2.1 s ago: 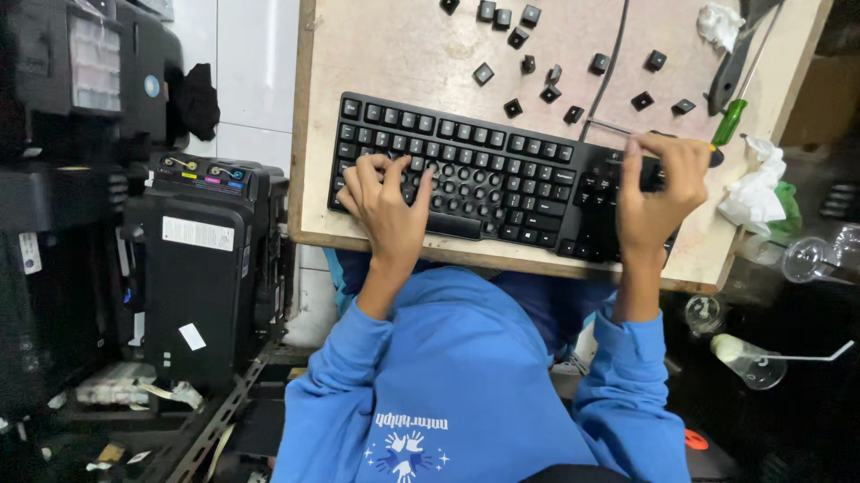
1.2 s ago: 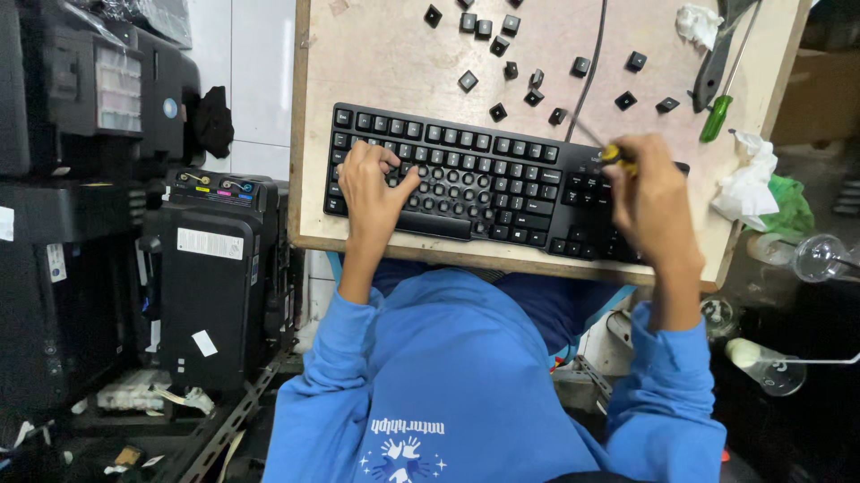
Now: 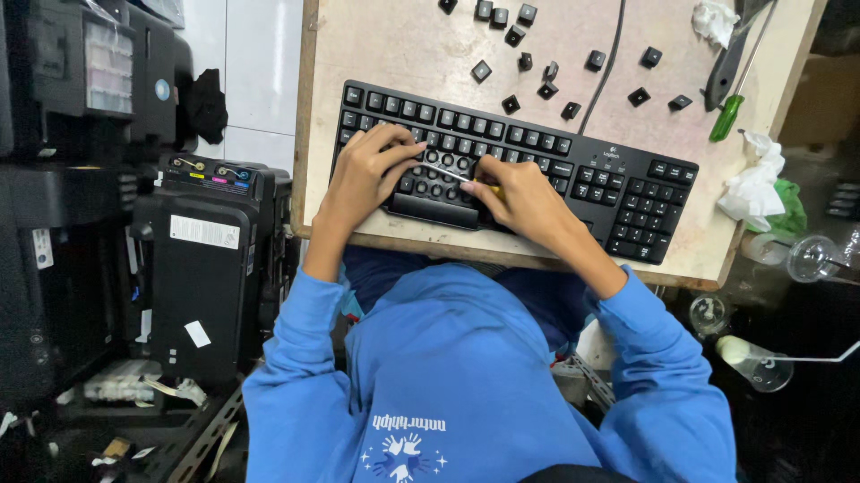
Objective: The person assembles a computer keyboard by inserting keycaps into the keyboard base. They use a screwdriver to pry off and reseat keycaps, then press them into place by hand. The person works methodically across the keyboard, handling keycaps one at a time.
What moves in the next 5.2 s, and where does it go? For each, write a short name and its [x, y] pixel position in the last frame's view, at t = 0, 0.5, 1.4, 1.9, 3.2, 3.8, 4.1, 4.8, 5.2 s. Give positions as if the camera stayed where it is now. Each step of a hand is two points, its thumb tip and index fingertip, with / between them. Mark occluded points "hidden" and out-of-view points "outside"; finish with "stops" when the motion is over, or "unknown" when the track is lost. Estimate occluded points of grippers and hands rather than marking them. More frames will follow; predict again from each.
yellow and black screwdriver: [486, 188] [528, 190] [656, 134] stops
black keycap: hidden hidden [429, 186] [422, 186] [429, 172] stops
left hand: [415, 158]/[424, 150] [408, 158]/[420, 153] [434, 194]/[424, 173] [358, 154]/[362, 153] [362, 152]/[365, 158] stops
right hand: [470, 187]/[481, 183] [515, 195]/[521, 185] [432, 205]/[433, 208] [424, 194]/[421, 183] [432, 180]/[430, 176] [432, 174]/[434, 183] [430, 175]/[432, 182] [430, 173]/[426, 172] [431, 175]/[434, 184]

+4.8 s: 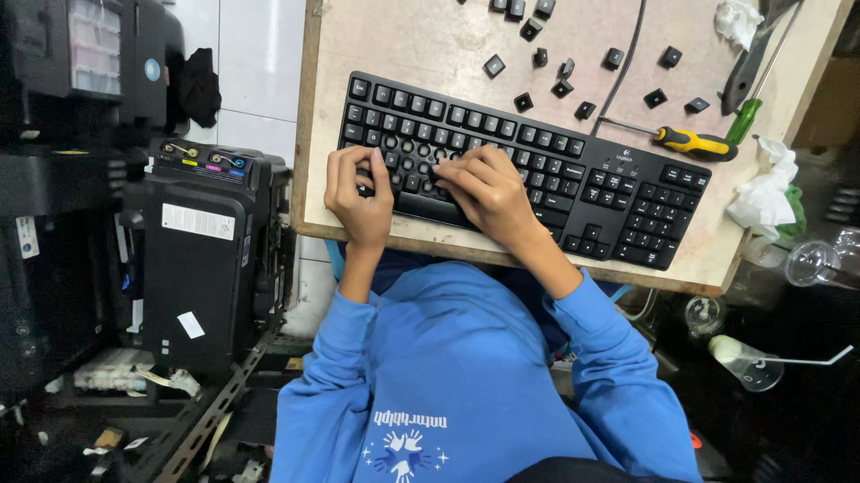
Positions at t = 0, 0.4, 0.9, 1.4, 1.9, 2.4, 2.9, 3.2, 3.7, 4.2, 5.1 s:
right hand: [439, 173]/[435, 172] [440, 174]/[442, 184] [444, 176]/[445, 169] [440, 176]/[449, 155] [439, 173]/[442, 180] [436, 170]/[444, 183] [440, 177]/[452, 177] [437, 175]/[448, 175] [438, 177]/[439, 165] [442, 170]/[439, 171] [450, 176]/[449, 162]

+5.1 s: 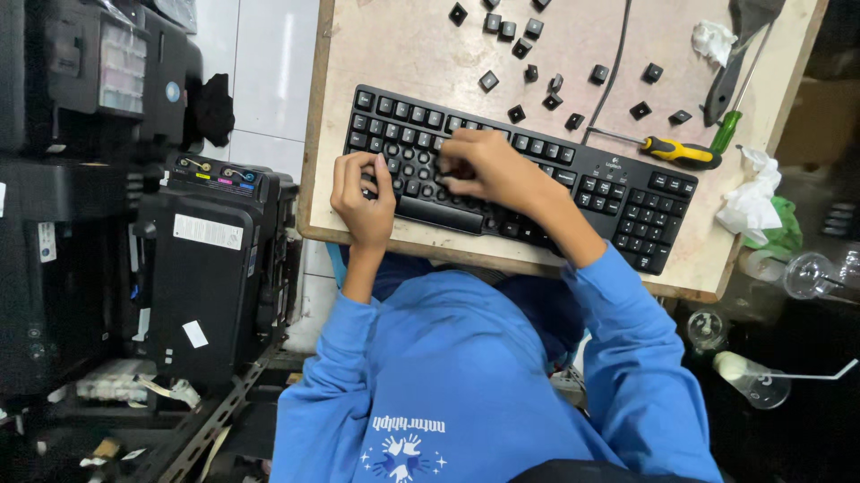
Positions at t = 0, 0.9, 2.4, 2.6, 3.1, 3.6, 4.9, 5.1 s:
black keycap: [442, 166] [450, 182] [457, 173] [458, 172] [462, 169] [466, 165] hidden hidden
left hand: [374, 154]/[379, 162] [408, 175]/[408, 180] [410, 172]/[411, 179] [412, 172]/[411, 180] [413, 171]/[412, 179] [411, 172]/[411, 178] [361, 175]/[339, 163] [363, 174]/[341, 162]
right hand: [447, 182]/[447, 168] [452, 189]/[449, 179] [455, 185]/[456, 162] [452, 187]/[452, 172] [455, 188]/[457, 174] [466, 176]/[470, 163] [394, 151]/[393, 146] [394, 154]/[390, 153]

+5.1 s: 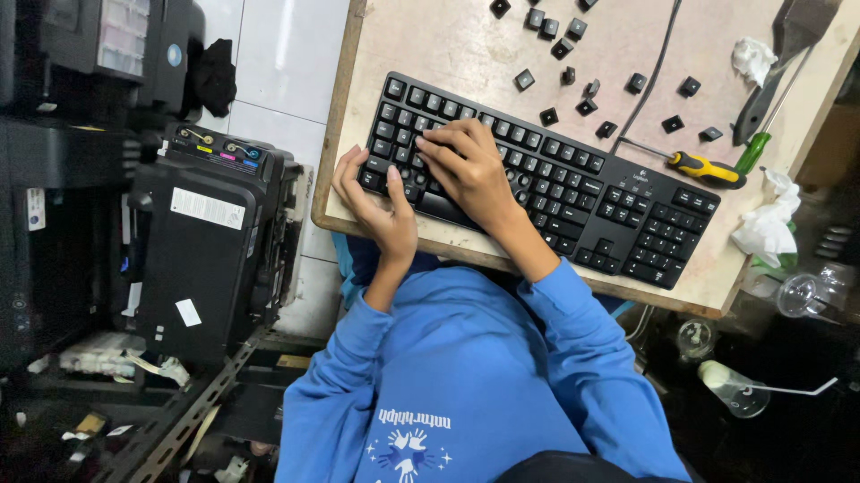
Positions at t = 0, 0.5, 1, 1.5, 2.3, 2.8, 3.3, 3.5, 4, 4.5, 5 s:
yellow and black screwdriver: [683, 161] [683, 161] [683, 161] [683, 161] [683, 161] [683, 161] [683, 156] [537, 193] [485, 169] stops
left hand: [389, 167]/[366, 153] [393, 166]/[372, 153] [394, 166]/[373, 154] [396, 166]/[375, 154] [399, 164]/[378, 152] [420, 156]/[380, 141] [420, 156]/[401, 137] [420, 156]/[407, 133] [415, 160]/[416, 142] [414, 157]/[417, 138] [411, 159]/[415, 134]
right hand: [423, 149]/[419, 148] [417, 143]/[427, 152] [420, 147]/[421, 150] [421, 144]/[421, 142] [414, 142]/[424, 156] [651, 156]/[651, 156] [698, 164]/[682, 158] [529, 204]/[531, 183] [485, 175]/[489, 169] [484, 182]/[495, 163] [488, 185]/[498, 179]

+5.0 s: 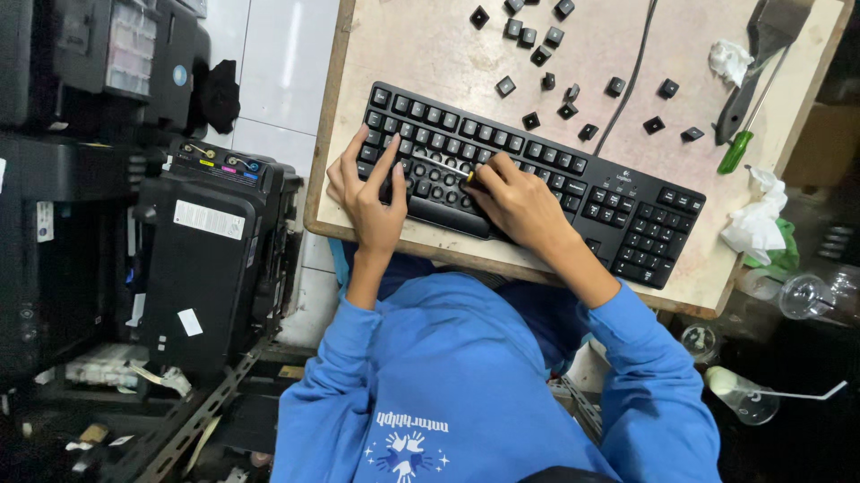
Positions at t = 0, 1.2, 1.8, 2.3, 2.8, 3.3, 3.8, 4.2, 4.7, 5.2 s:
yellow and black screwdriver: [473, 174] [608, 126] [611, 133] stops
black keycap: hidden hidden hidden [471, 213] [474, 214] [481, 176] [478, 178] [477, 177] [483, 172] [483, 172]
left hand: [397, 163]/[400, 138] [414, 156]/[402, 152] [438, 172]/[437, 172] [480, 227]/[471, 202] [471, 220]/[469, 210] [448, 191]/[450, 188] [452, 190]/[452, 188] [450, 190]/[453, 189] [486, 199]/[487, 176] [484, 198]/[479, 175]
right hand: [475, 187]/[483, 180] [594, 137]/[611, 125] [490, 192]/[486, 178] [479, 214]/[477, 205] [474, 225]/[477, 212] [478, 179]/[484, 167] [477, 176]/[483, 186] [479, 173]/[486, 186] [650, 132]/[650, 128] [617, 149]/[638, 134]

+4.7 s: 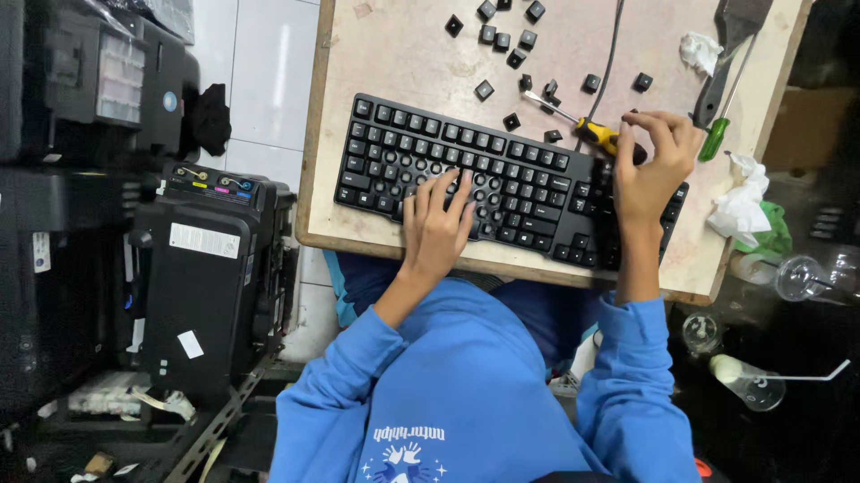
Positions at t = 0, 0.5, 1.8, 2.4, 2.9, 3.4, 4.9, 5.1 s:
yellow and black screwdriver: [589, 129] [591, 128] [538, 203] [533, 216] [600, 164] [628, 150] [612, 153] [612, 153]
black keycap: [468, 173] [468, 173] hidden hidden [465, 178] [455, 206] [430, 247] [415, 232]
left hand: [471, 200]/[471, 177] [470, 199]/[464, 177] [471, 188]/[460, 174] [471, 181]/[464, 179] [463, 185]/[461, 182] [452, 211]/[446, 215] [432, 254]/[422, 240] [417, 239]/[408, 229]
right hand: [626, 124]/[626, 120] [597, 144]/[616, 128] [538, 210]/[553, 194] [529, 225]/[541, 219] [592, 175]/[610, 163] [623, 153]/[628, 142] [425, 262]/[430, 252] [414, 246]/[415, 243]

